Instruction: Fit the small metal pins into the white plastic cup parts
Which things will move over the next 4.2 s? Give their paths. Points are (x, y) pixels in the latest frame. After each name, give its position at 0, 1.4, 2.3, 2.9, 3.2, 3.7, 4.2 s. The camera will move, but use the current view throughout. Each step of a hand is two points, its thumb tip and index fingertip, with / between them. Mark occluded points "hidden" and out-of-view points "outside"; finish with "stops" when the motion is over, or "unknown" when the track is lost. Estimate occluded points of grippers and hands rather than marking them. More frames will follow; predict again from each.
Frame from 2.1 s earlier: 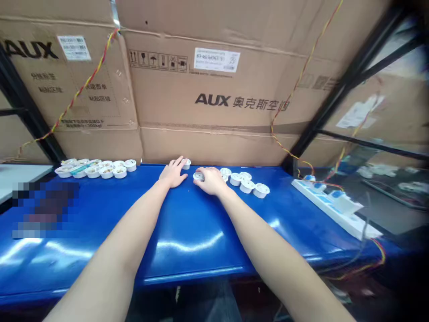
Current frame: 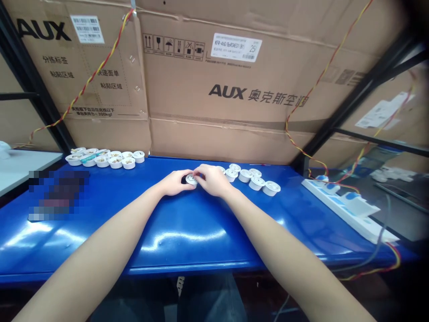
white plastic cup part: (191, 180) (183, 174) (184, 175) (186, 177) (186, 178) (181, 171) (181, 156)
white plastic cup part: (208, 171) (208, 171) (197, 175) (197, 176) (196, 179) (194, 173) (191, 157)
left hand: (196, 187)/(199, 175) (187, 180)/(187, 170) (187, 183)/(186, 169) (181, 176)/(191, 176) (182, 176)/(190, 176) (183, 177)/(180, 169) (183, 179)/(182, 171)
right hand: (197, 177)/(193, 177) (213, 166)/(211, 166) (194, 182)/(196, 166) (201, 178)/(191, 173) (201, 178)/(190, 176) (195, 180)/(198, 166) (198, 177)/(196, 170)

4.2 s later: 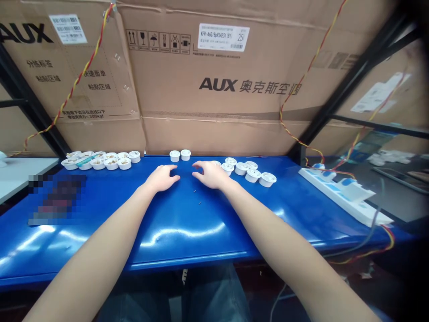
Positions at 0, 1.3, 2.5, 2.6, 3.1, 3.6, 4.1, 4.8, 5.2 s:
white plastic cup part: (216, 164) (209, 167) (198, 167) (193, 168) (187, 171) (183, 170) (184, 172) (180, 171) (164, 163)
white plastic cup part: (227, 168) hidden (209, 169) (203, 169) (199, 169) (198, 170) (196, 172) (200, 167) (199, 166)
left hand: (178, 176)/(178, 168) (221, 219)/(232, 207) (183, 170)/(194, 164) (179, 172)/(188, 160) (189, 178)/(185, 173) (179, 173)/(187, 164) (183, 174)/(190, 175) (177, 173)/(185, 169) (166, 166)/(159, 160)
right hand: (193, 172)/(191, 166) (202, 171)/(202, 164) (200, 173)/(198, 161) (197, 172)/(191, 163) (196, 178)/(194, 164) (203, 173)/(192, 167) (202, 173)/(190, 171) (201, 175)/(199, 164) (200, 166)/(206, 169)

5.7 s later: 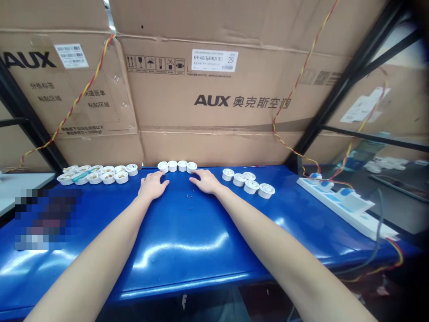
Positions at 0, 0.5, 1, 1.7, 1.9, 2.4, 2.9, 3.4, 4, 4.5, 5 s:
white plastic cup part: (228, 174) (217, 175) (206, 175) (178, 181) (176, 181) (178, 186) (163, 178) (157, 174) (161, 172) stops
white plastic cup part: (239, 180) hidden hidden (191, 181) (194, 178) (192, 186) (196, 178) (197, 175) (195, 171) stops
white plastic cup part: (249, 177) (249, 177) (249, 177) (249, 177) (249, 177) (249, 177) (249, 177) (249, 177) (249, 177) (230, 178) (211, 178)
left hand: (168, 179)/(166, 175) (166, 180)/(163, 176) (168, 183)/(171, 180) (177, 185)/(181, 177) (178, 186)/(178, 175) (177, 185)/(185, 184) (167, 182)/(164, 173) (161, 177)/(158, 176) (161, 175)/(163, 168) (193, 199)/(201, 192) (192, 203)/(201, 202)
right hand: (190, 179)/(191, 172) (212, 173)/(217, 163) (203, 175)/(203, 164) (189, 187)/(189, 175) (192, 185)/(192, 172) (196, 183)/(186, 182) (195, 184)/(196, 172) (195, 181)/(197, 183) (216, 172)/(223, 165) (212, 179)/(220, 169) (210, 185)/(208, 171)

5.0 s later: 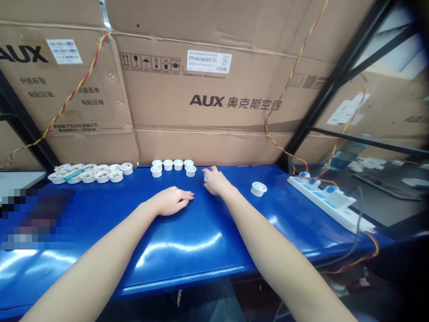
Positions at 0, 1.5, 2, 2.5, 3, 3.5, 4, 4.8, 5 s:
white plastic cup part: (206, 177) (175, 182) (179, 183) (177, 187) (167, 179) (167, 171) stops
white plastic cup part: hidden (189, 183) (190, 183) (188, 185) (188, 180) (180, 173) stops
white plastic cup part: (258, 189) (258, 189) (258, 189) (258, 189) (258, 189) (258, 189) (258, 189) (247, 187) (243, 186)
left hand: (188, 201)/(196, 200) (179, 187)/(178, 178) (177, 183)/(185, 180) (174, 186)/(184, 185) (170, 183)/(167, 172) (168, 183)/(170, 178) (176, 190)/(185, 182) (186, 200)/(197, 197) (186, 200)/(196, 197)
right hand: (205, 184)/(203, 170) (188, 192)/(186, 178) (196, 185)/(184, 181) (196, 186)/(183, 183) (189, 185)/(191, 178) (183, 186)/(180, 178) (200, 167)/(199, 172) (229, 173)/(236, 172) (230, 181)/(233, 182)

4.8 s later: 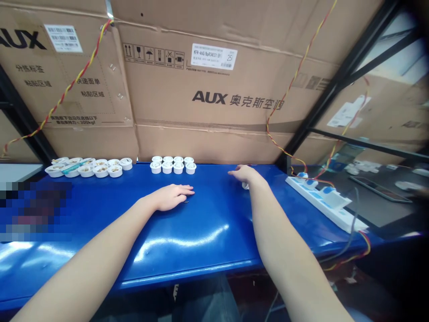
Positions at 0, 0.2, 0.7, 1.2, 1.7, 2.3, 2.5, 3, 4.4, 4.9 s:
white plastic cup part: (246, 185) (242, 184) (193, 182) (200, 180) (191, 177) (202, 174) (204, 172) (199, 165) stops
left hand: (185, 197)/(196, 194) (185, 197)/(196, 194) (185, 194)/(195, 195) (183, 189)/(194, 186) (177, 184)/(184, 185) (183, 193)/(192, 188) (184, 193)/(192, 190) (182, 193)/(192, 191) (158, 174)/(154, 170) (162, 176)/(160, 171)
right hand: (228, 171)/(235, 171) (229, 179)/(232, 180) (185, 174)/(185, 178) (199, 188)/(198, 175) (197, 179)/(185, 176) (200, 182)/(202, 178) (201, 177)/(206, 170) (200, 168)/(201, 168) (189, 189)/(183, 189) (188, 190)/(183, 190)

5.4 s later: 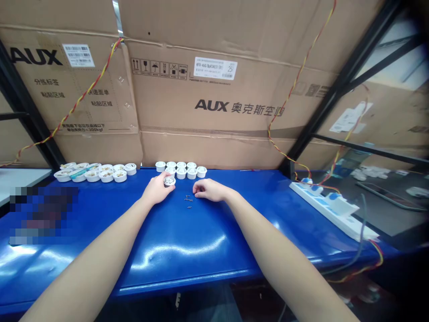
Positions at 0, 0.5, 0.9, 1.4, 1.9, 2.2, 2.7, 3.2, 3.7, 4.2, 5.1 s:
white plastic cup part: (170, 182) (180, 182) (183, 185) (184, 184) (183, 181) (185, 181) (202, 179) (212, 181) (222, 183) stops
white plastic cup part: (170, 172) (170, 172) (170, 172) (170, 172) (170, 172) (170, 172) (170, 172) (170, 179) (180, 185) stops
small metal pin: (194, 194) (187, 184) (186, 185) (186, 182) (186, 179) hidden hidden hidden hidden hidden hidden
left hand: (174, 185)/(173, 177) (181, 187)/(185, 176) (184, 189)/(188, 179) (186, 187)/(189, 179) (186, 187)/(187, 176) (188, 187)/(188, 174) (171, 183)/(172, 169) (172, 184)/(169, 182) (182, 191)/(180, 184) (180, 188)/(180, 180) (182, 190)/(182, 180)
right hand: (196, 196)/(194, 195) (188, 185)/(189, 185) (186, 187)/(188, 186) (185, 186)/(187, 184) (185, 181)/(186, 182) (188, 175)/(190, 177) (196, 185)/(199, 176) (199, 181)/(198, 181) (190, 198)/(188, 198) (188, 197)/(184, 196) (191, 191)/(190, 194)

